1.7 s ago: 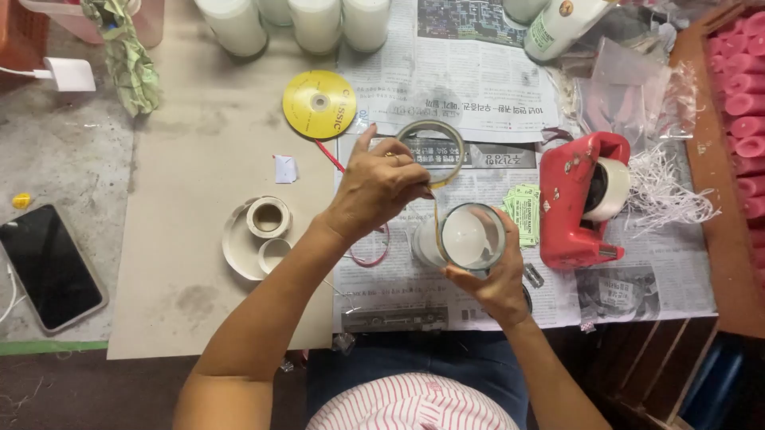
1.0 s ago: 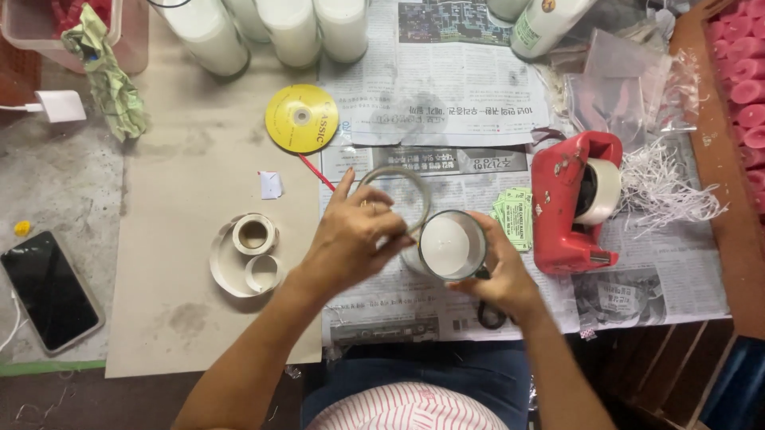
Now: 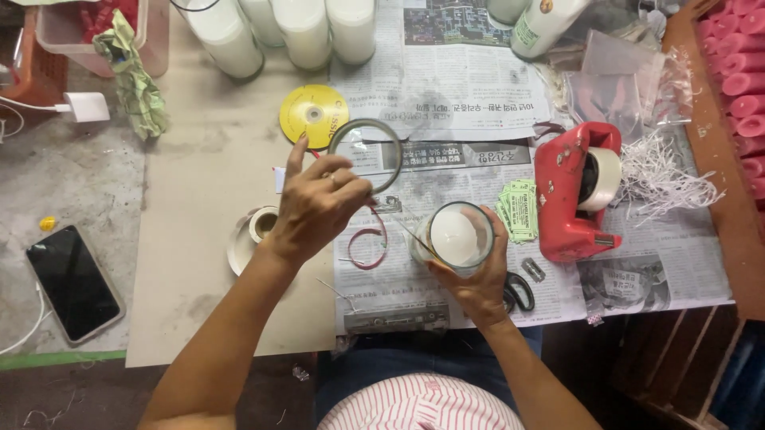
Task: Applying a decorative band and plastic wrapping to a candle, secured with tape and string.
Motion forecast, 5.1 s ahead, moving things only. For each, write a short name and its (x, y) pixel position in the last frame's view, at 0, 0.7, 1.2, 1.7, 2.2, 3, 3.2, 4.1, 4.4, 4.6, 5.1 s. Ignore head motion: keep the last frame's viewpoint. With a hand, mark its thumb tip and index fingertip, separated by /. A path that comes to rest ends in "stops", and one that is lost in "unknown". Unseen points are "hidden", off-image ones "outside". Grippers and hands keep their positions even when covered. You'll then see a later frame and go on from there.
white candle in glass jar: (454, 236) (457, 238) (452, 236) (467, 226) (465, 228) (468, 237) stops
roll of gold tape: (365, 156) (431, 168) (410, 182) (402, 222) (365, 154) (456, 169) (446, 173) (402, 218) (398, 199) (381, 143) (456, 157)
left hand: (378, 194)/(366, 194) (432, 201)/(426, 195) (420, 212)/(412, 211) (435, 246)/(419, 253) (374, 190)/(364, 189) (446, 196)/(446, 192) (438, 203)/(439, 197) (434, 244)/(421, 249) (406, 231)/(394, 232) (386, 181)/(375, 179) (445, 191)/(445, 184)
right hand: (425, 263)/(488, 209) (459, 276)/(459, 199) (431, 278)/(488, 206) (443, 267)/(504, 194) (430, 248)/(496, 204) (459, 278)/(471, 201) (459, 291)/(486, 194) (430, 265)/(503, 207) (426, 253)/(495, 208) (436, 255)/(497, 210) (457, 282)/(467, 196)

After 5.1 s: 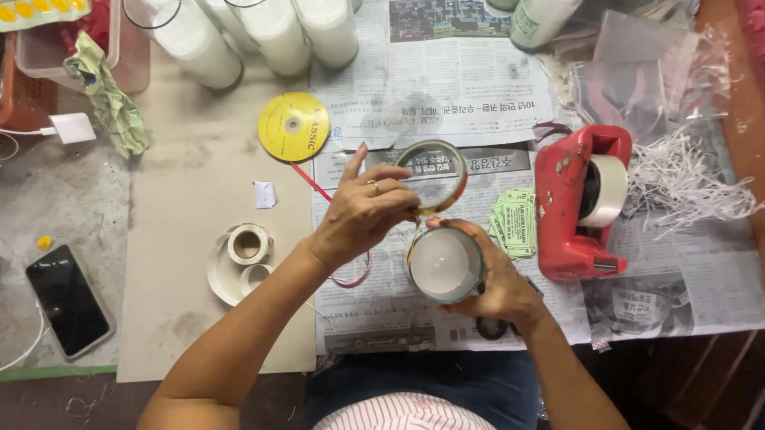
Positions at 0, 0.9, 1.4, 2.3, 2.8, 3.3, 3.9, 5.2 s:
roll of gold tape: (430, 176) (360, 243) (367, 240) (418, 189) (402, 191) (402, 191) (399, 189) (313, 200)
black-handled scissors: (493, 322) (493, 322) (493, 322) (493, 322) (488, 298) (540, 315) (469, 268) (471, 204)
left hand: (420, 213)/(419, 206) (394, 272)/(385, 270) (397, 273)/(384, 274) (406, 223)/(408, 215) (402, 227)/(402, 226) (385, 225)/(396, 231) (390, 216)/(374, 241) (398, 294)/(389, 233)
right hand: (431, 315)/(442, 220) (467, 272)/(418, 198) (397, 275)/(472, 230) (433, 305)/(442, 222) (489, 316)/(495, 295) (555, 345)/(556, 320) (503, 289)/(552, 279) (482, 247)/(493, 232)

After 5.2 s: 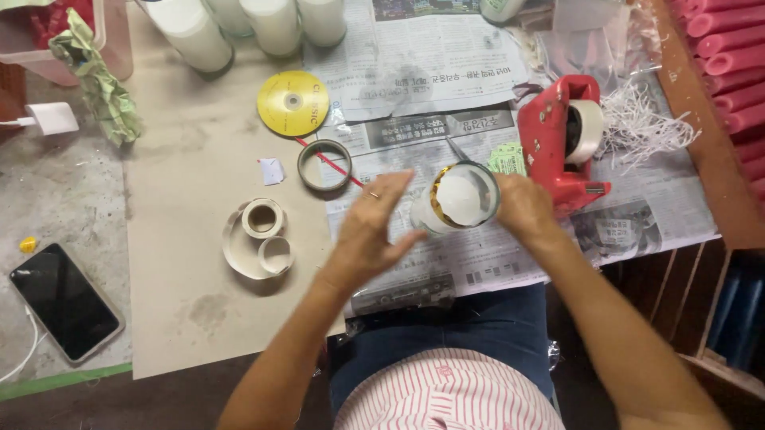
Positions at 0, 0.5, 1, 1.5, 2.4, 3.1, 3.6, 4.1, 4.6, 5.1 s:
white candle in glass jar: (458, 198) (454, 194) (443, 178) (445, 175) (445, 175) (445, 175) (445, 175) (448, 172) stops
black-handled scissors: (469, 160) (485, 190) stops
piece of clear tape: hidden hidden hidden (597, 215) (544, 249) (468, 240) (455, 206) (450, 197) (449, 194) hidden
left hand: (428, 233)/(415, 176) (474, 233)/(437, 163) (472, 218)/(405, 160) (442, 236)/(391, 185) (538, 247)/(528, 248) (456, 241)/(454, 246) (432, 204)/(426, 204) (432, 192)/(426, 191) (427, 188)/(415, 181) (420, 194)/(416, 195)
right hand: (483, 198)/(489, 185) (611, 184)/(608, 182) (576, 169)/(577, 175) (599, 222)/(599, 229) (558, 246)/(551, 257) (483, 241)/(482, 240) (482, 204)/(484, 206) (470, 197)/(477, 194) (473, 189)/(484, 178) (484, 208)/(484, 202)

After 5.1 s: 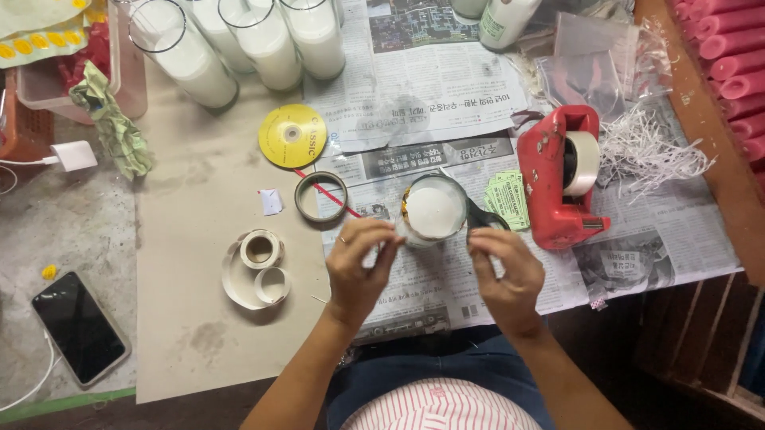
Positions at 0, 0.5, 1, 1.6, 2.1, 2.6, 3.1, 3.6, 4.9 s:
left hand: (403, 235)/(397, 236) (426, 236)/(426, 238) (437, 238)/(418, 237) (430, 249)/(420, 228) (394, 246)/(387, 232) (442, 246)/(394, 176) (456, 317)/(422, 280) (422, 283)/(420, 289) (412, 235)/(406, 233)
right hand: (470, 247)/(469, 241) (439, 237)/(436, 237) (542, 212)/(544, 194) (598, 204)/(595, 203) (560, 253)/(562, 254) (535, 292)/(532, 290) (445, 277)/(462, 283) (489, 249)/(464, 246) (458, 237)/(461, 236)

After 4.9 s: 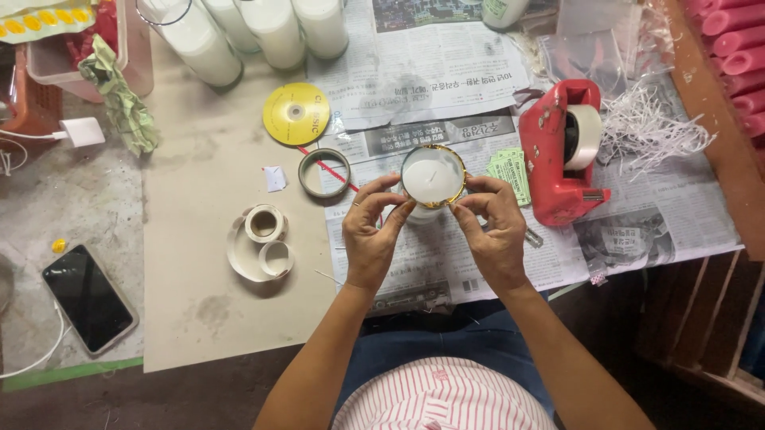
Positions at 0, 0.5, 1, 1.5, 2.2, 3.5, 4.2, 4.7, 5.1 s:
left hand: (412, 201)/(406, 199) (404, 193)/(397, 190) (424, 206)/(432, 201) (432, 207)/(413, 211) (405, 218)/(390, 199) (433, 258)/(423, 242) (414, 241)/(413, 243) (408, 215)/(403, 217) (411, 207)/(400, 202)
right hand: (457, 205)/(460, 204) (468, 194)/(472, 189) (440, 209)/(436, 202) (473, 207)/(471, 186) (616, 188)/(614, 187) (450, 238)/(448, 258) (452, 238)/(457, 237) (454, 209)/(458, 209) (446, 200)/(462, 187)

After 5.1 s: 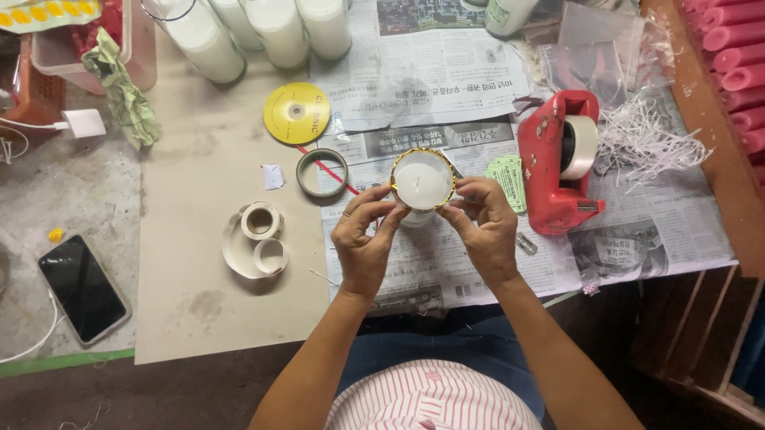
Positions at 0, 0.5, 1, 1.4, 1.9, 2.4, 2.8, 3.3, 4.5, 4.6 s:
left hand: (406, 209)/(395, 205) (416, 224)/(423, 219) (423, 212)/(424, 207) (435, 227)/(397, 151) (412, 239)/(337, 184) (427, 237)/(378, 172) (407, 237)/(372, 189) (415, 253)/(415, 253) (405, 206)/(399, 206) (405, 206)/(398, 205)
right hand: (442, 205)/(458, 192) (438, 219)/(436, 215) (441, 208)/(430, 203) (612, 194)/(613, 185) (615, 188)/(614, 193) (549, 237)/(554, 240) (509, 248)/(490, 260) (484, 235)/(470, 215) (442, 211)/(463, 200) (443, 211)/(466, 197)

